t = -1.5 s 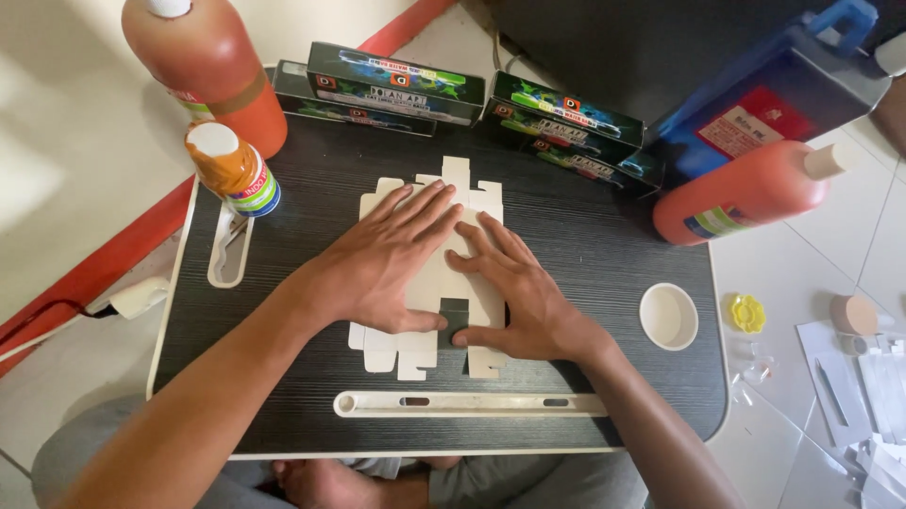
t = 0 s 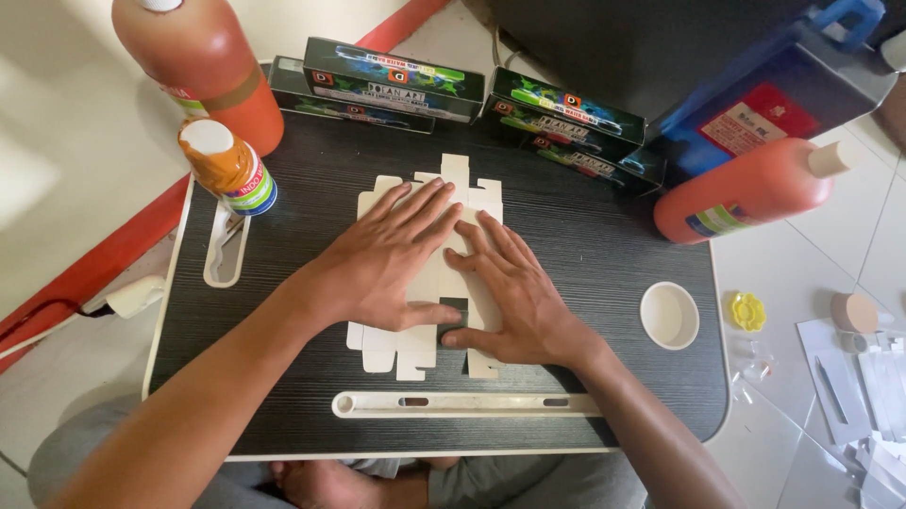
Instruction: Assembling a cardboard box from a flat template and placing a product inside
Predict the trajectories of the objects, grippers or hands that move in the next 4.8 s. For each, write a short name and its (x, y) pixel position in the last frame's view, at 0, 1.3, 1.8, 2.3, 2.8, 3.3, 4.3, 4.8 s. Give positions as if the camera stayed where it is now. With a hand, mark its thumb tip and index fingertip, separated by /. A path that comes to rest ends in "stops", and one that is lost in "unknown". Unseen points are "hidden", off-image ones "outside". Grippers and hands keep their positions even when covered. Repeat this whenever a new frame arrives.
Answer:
left hand: (454, 317)/(459, 206) (450, 306)/(463, 204) (449, 305)/(463, 203) (434, 285)/(456, 209) (429, 286)/(454, 207) (421, 299)/(460, 201) (425, 295)/(462, 208) (426, 385)/(481, 241)
right hand: (440, 343)/(445, 253) (451, 317)/(445, 261) (450, 312)/(447, 259) (454, 320)/(448, 252) (439, 363)/(425, 285) (419, 386)/(415, 282) (428, 344)/(431, 325) (437, 347)/(446, 330)

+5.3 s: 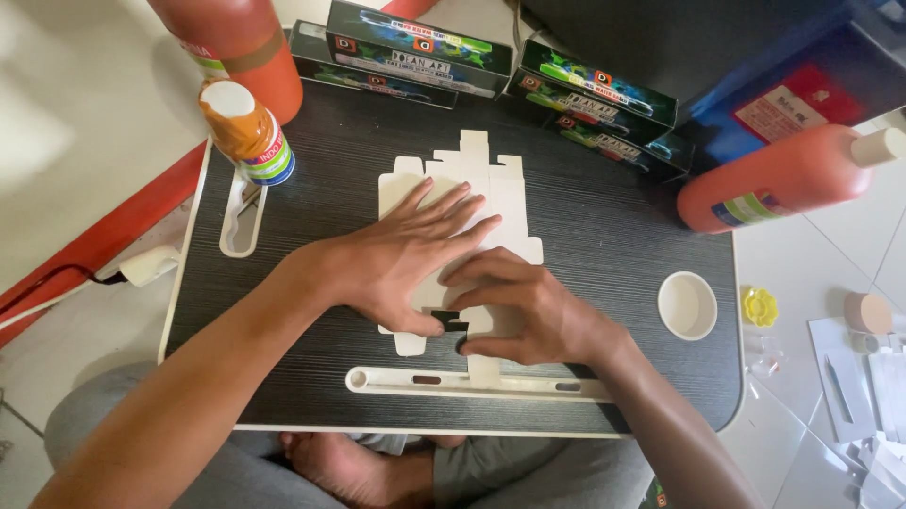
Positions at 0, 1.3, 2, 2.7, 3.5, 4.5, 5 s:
left hand: (427, 331)/(490, 221) (426, 327)/(474, 192) (428, 328)/(472, 193) (419, 318)/(476, 192) (438, 304)/(470, 191) stops
right hand: (467, 355)/(454, 319) (449, 327)/(467, 263) (452, 326)/(468, 264) (460, 323)/(470, 264) (454, 326)/(468, 262) (456, 324)/(469, 268) (459, 324)/(452, 236)

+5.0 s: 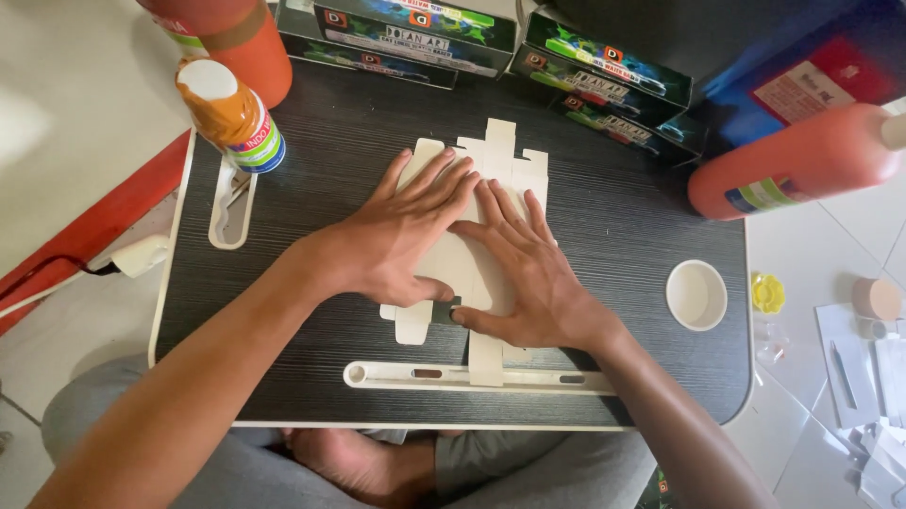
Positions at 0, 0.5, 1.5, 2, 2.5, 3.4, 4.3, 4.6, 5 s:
flat white cardboard box template: (466, 246) (468, 246) (470, 248) (470, 244) (474, 251) (490, 264) stops
left hand: (440, 298)/(469, 178) (438, 298)/(471, 175) (437, 276)/(475, 180) (405, 348)/(482, 180) (398, 349)/(489, 192) (398, 358)/(493, 207) (419, 339)/(493, 212) (425, 335)/(490, 201) (431, 338)/(487, 201)
right hand: (461, 316)/(454, 224) (442, 319)/(458, 213) (499, 311)/(457, 227) (454, 338)/(456, 217) (447, 370)/(445, 239) (439, 369)/(436, 332) (482, 351)/(436, 305) (459, 372)/(442, 279) (452, 337)/(447, 267)

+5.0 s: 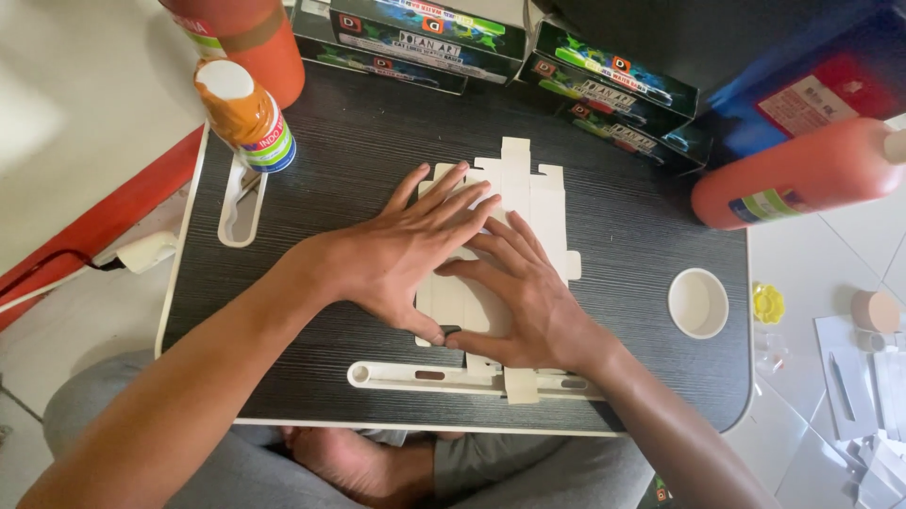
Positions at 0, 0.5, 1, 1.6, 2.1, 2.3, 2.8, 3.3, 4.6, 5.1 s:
left hand: (431, 340)/(489, 204) (427, 339)/(488, 200) (423, 326)/(483, 203) (435, 327)/(486, 194) stops
right hand: (451, 340)/(448, 269) (460, 337)/(447, 267) (460, 339)/(443, 270) (436, 336)/(443, 266) (449, 339)/(444, 267) (429, 338)/(441, 265) (435, 338)/(442, 266) (448, 337)/(445, 270) (440, 336)/(447, 278) (439, 335)/(445, 280)

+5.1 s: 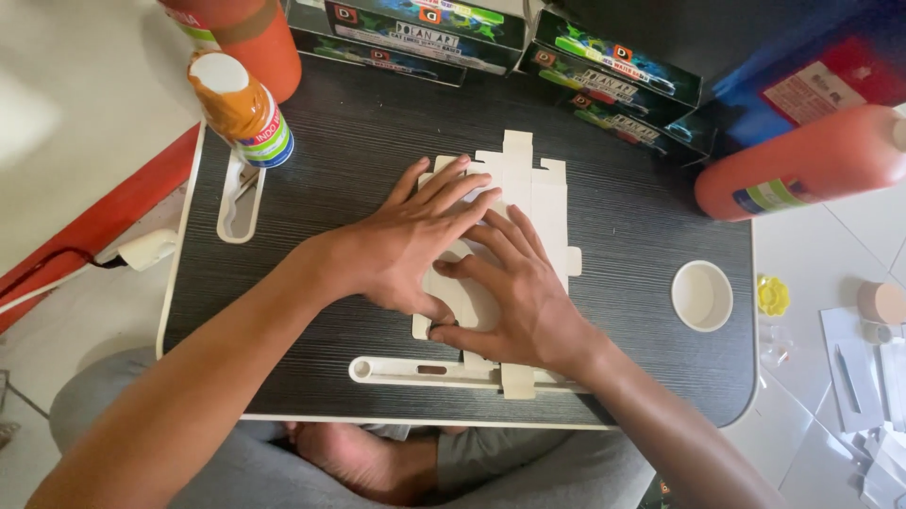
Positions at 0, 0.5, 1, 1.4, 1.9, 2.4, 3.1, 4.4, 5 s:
flat white cardboard box template: (494, 260) (493, 259) (492, 261) (492, 260) (493, 261) (494, 261) (494, 260) (484, 245) (486, 246)
left hand: (437, 319)/(492, 192) (439, 321)/(490, 194) (440, 327)/(490, 195) (438, 324)/(490, 192) (438, 324)/(490, 193) (440, 322)/(491, 195) (460, 306)/(487, 187) (458, 301)/(481, 176) (463, 286)/(476, 149)
right hand: (441, 331)/(447, 275) (451, 333)/(444, 272) (460, 333)/(447, 280) (455, 331)/(448, 275) (440, 333)/(445, 273) (446, 333)/(445, 272) (445, 355)/(445, 272) (450, 346)/(469, 208) (485, 256)/(544, 163)

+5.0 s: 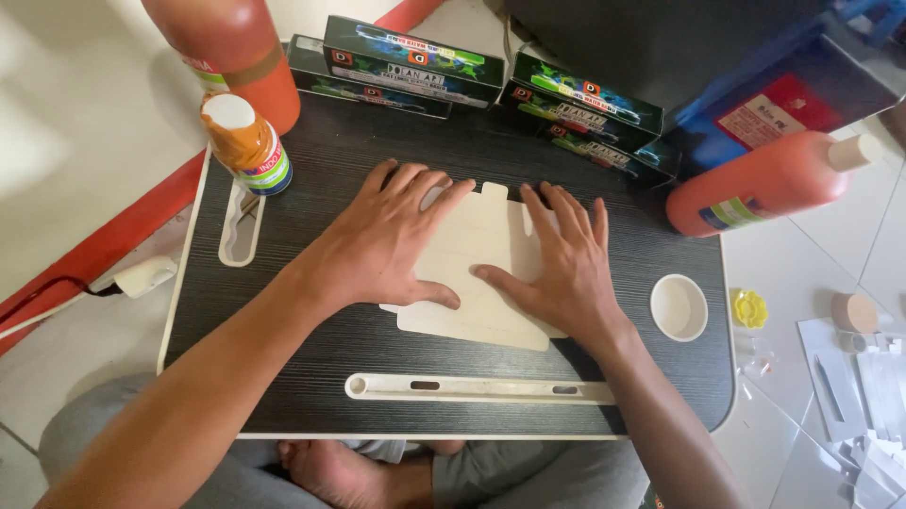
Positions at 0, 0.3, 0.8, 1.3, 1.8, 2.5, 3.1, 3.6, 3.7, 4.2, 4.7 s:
flat white cardboard box template: (476, 266) (479, 267) (478, 266) (482, 282) (463, 247) (483, 299) (488, 311) (487, 315) (486, 315) (477, 324) (479, 326)
left hand: (455, 304)/(464, 178) (452, 278)/(467, 161) (425, 220)/(441, 193) (445, 241)/(449, 213) (414, 215)/(423, 184) (478, 241)/(445, 246) (482, 261)/(458, 231) (473, 232)/(474, 208) (475, 232)/(473, 209) (476, 226)/(489, 212) (480, 230)/(486, 221)
right hand: (475, 276)/(526, 189) (497, 259)/(534, 189) (538, 231)/(561, 200) (538, 222)/(551, 209) (563, 238)/(579, 214) (520, 241)/(534, 221) (507, 245)/(519, 218) (512, 236)/(514, 219) (518, 237)/(521, 222) (523, 245)/(521, 226) (524, 250)/(509, 235)

